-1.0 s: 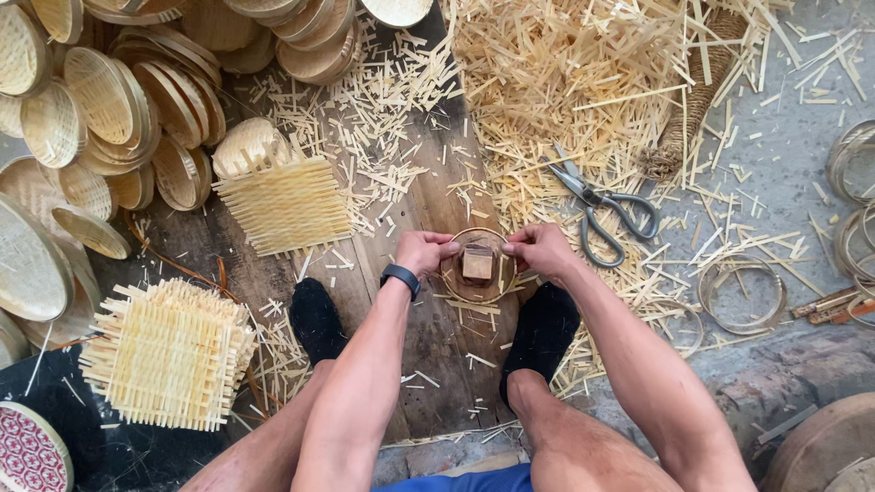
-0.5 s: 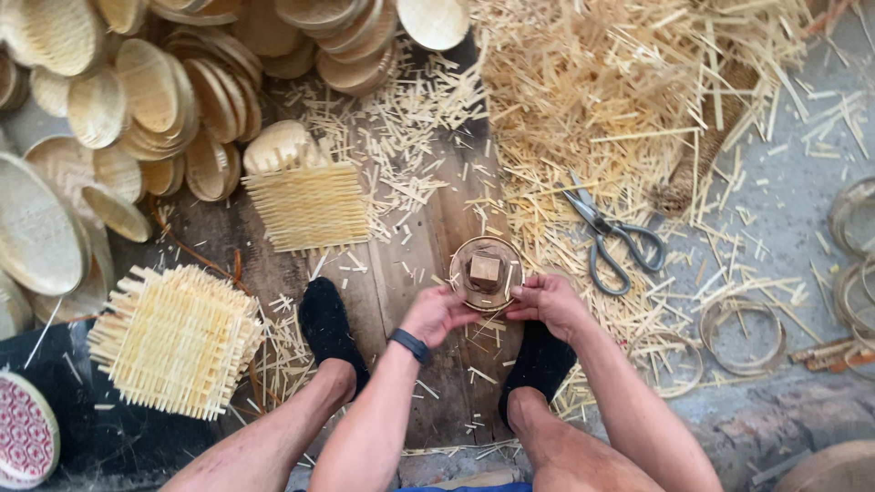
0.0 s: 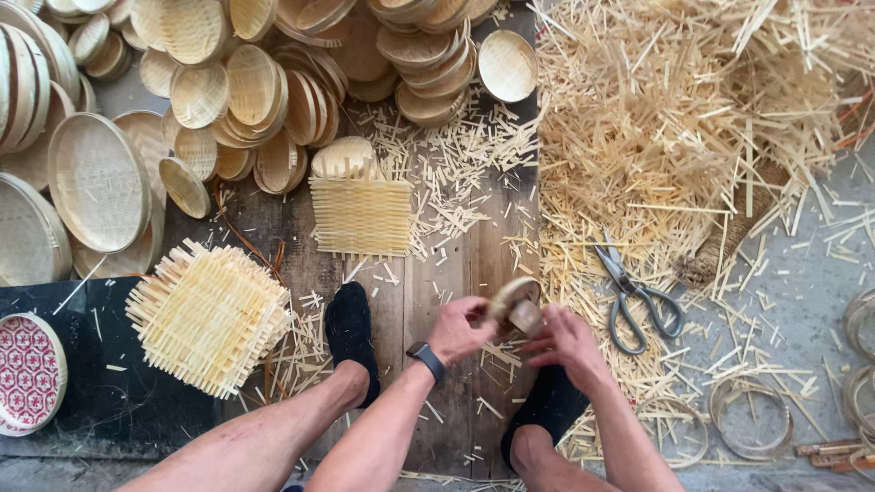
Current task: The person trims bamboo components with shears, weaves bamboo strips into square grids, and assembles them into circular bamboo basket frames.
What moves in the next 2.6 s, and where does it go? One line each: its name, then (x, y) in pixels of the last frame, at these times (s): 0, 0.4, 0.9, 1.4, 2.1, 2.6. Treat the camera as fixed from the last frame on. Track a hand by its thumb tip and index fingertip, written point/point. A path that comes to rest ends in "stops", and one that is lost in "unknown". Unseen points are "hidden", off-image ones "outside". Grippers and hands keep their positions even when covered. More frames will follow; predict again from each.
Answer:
small round bamboo basket: (509, 299) (497, 311) outside outside hidden hidden
round wooden mold with block handle: (522, 313) (518, 323) (533, 324) (485, 319) (496, 302) hidden
square woven bamboo mat: (361, 216) (361, 216) (361, 216) (361, 216) (440, 252) (495, 293)
left hand: (493, 320)/(491, 307) (490, 282)/(500, 287) (388, 119)/(410, 115) (461, 285)/(451, 275) (393, 258)/(396, 250) (461, 291)/(455, 282)
right hand: (546, 311)/(546, 314) (533, 320)/(530, 319) (556, 320)/(547, 324) (513, 317)/(510, 306) (544, 292)/(529, 290) (526, 306)/(531, 297)

